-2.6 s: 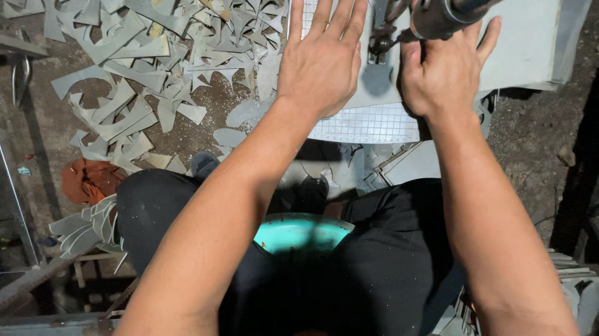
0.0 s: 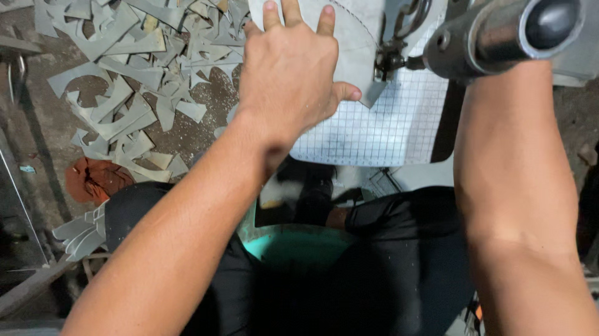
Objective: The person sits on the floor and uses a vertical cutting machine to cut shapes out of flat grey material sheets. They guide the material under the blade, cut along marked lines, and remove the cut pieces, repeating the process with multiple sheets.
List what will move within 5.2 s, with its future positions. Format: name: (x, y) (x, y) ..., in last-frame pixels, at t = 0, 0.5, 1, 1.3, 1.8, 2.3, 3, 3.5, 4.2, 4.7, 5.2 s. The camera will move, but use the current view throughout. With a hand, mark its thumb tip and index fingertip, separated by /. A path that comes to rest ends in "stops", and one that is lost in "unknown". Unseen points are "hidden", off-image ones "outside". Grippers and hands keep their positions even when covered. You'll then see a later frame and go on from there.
large grey material sheet: (323, 37) (312, 38) (306, 39) (306, 34) (297, 15) (247, 32) (243, 45) (236, 42) (236, 13) outside outside
left hand: (354, 98)/(325, 7) (358, 99)/(315, 14) (361, 95)/(311, 23) (363, 93)/(310, 45) (324, 109)/(301, 81) (336, 125)/(342, 77) (351, 106)/(351, 54) (355, 96)/(353, 44) (343, 74)/(341, 13) outside outside

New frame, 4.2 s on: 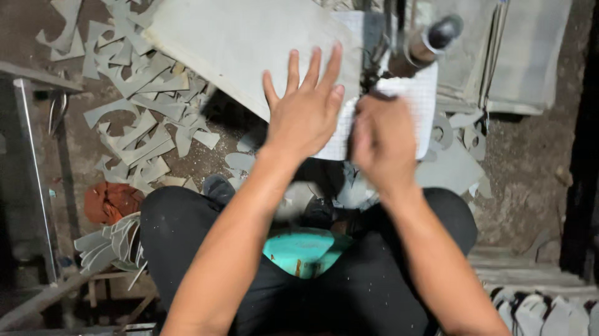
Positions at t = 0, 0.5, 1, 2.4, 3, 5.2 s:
large grey material sheet: (257, 51) (295, 29) (410, 17) (444, 90) (442, 88) (441, 113)
left hand: (337, 95)/(335, 52) (256, 28)/(255, 21) outside (348, 86)/(336, 45) (350, 70)/(344, 37) unknown
right hand: (359, 119)/(364, 99) (310, 197)/(318, 153) (415, 73)/(412, 35) (390, 88)/(387, 64) (398, 83)/(390, 59) (390, 88)/(402, 73)

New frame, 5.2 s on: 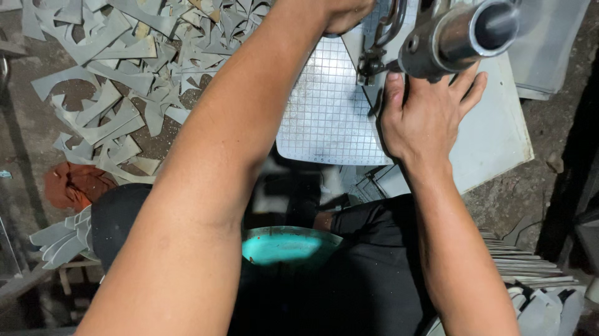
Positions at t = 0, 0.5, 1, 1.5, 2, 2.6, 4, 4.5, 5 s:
large grey material sheet: (449, 107) (458, 96) (438, 114) (388, 145) (301, 150) (302, 151) (304, 130) (305, 117) (298, 100)
right hand: (392, 74)/(407, 54) (391, 67)/(403, 47) (381, 82)/(416, 56) (357, 122)/(414, 98) (368, 154)/(378, 124) (374, 154)/(383, 128) (392, 129)/(387, 97) (393, 114)/(392, 82) (390, 100)/(393, 61)

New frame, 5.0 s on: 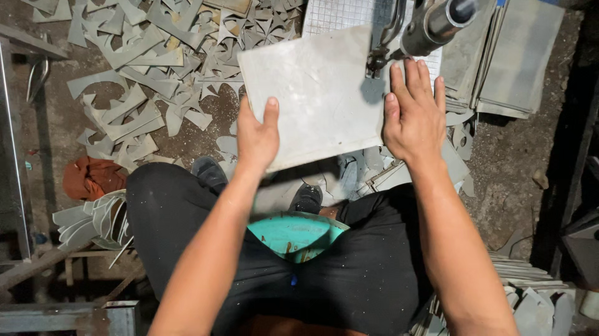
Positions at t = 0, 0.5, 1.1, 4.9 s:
large grey material sheet: (314, 95) (316, 66) (319, 56) (434, 52)
left hand: (273, 99)/(267, 94) (271, 53)/(264, 46) (272, 22)/(260, 6) (343, 59)/(335, 38)
right hand: (390, 96)/(394, 65) (387, 95)/(402, 58) (385, 79)/(393, 64) (399, 99)/(415, 48)

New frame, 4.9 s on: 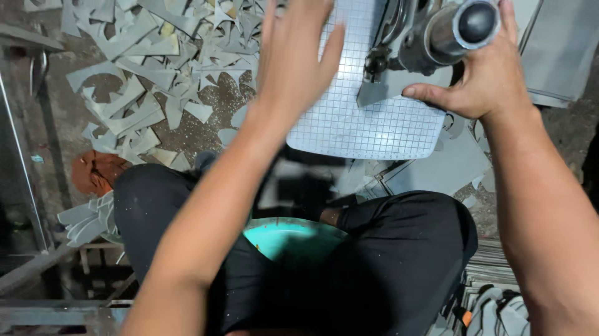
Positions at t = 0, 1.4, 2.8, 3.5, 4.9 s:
large grey material sheet: (449, 51) (475, 90) outside outside (305, 37)
left hand: (339, 58)/(330, 31) (360, 78)/(362, 31) (348, 67)/(367, 20) (342, 167)/(351, 133) (351, 120)/(354, 66)
right hand: (408, 100)/(430, 38) (388, 80)/(424, 43) (435, 63)/(437, 47) (376, 144)/(380, 130) (393, 121)/(406, 113)

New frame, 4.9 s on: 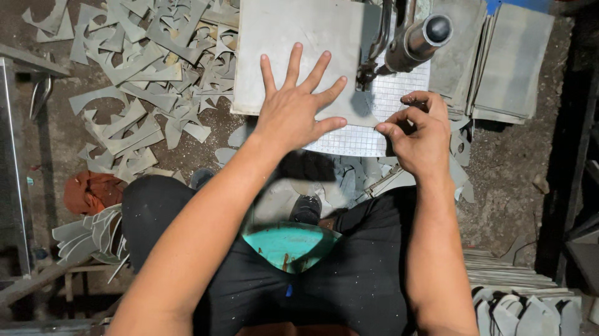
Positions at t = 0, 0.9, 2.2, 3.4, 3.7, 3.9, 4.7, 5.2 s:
large grey material sheet: (304, 58) (301, 55) (282, 80) (334, 153) (355, 164) (359, 161) (353, 157) (354, 148)
left hand: (345, 126)/(345, 82) (349, 113)/(348, 66) (345, 100)/(345, 65) (328, 149)/(338, 115) (339, 165)/(351, 137) (340, 162)/(352, 133) (332, 149)/(350, 126) (333, 133)/(349, 108)
right hand: (380, 128)/(391, 120) (385, 109)/(397, 102) (405, 55)/(417, 36) (346, 159)/(355, 131) (367, 153)/(379, 133) (367, 147)/(379, 129) (373, 131)/(379, 123) (383, 115)/(388, 106)

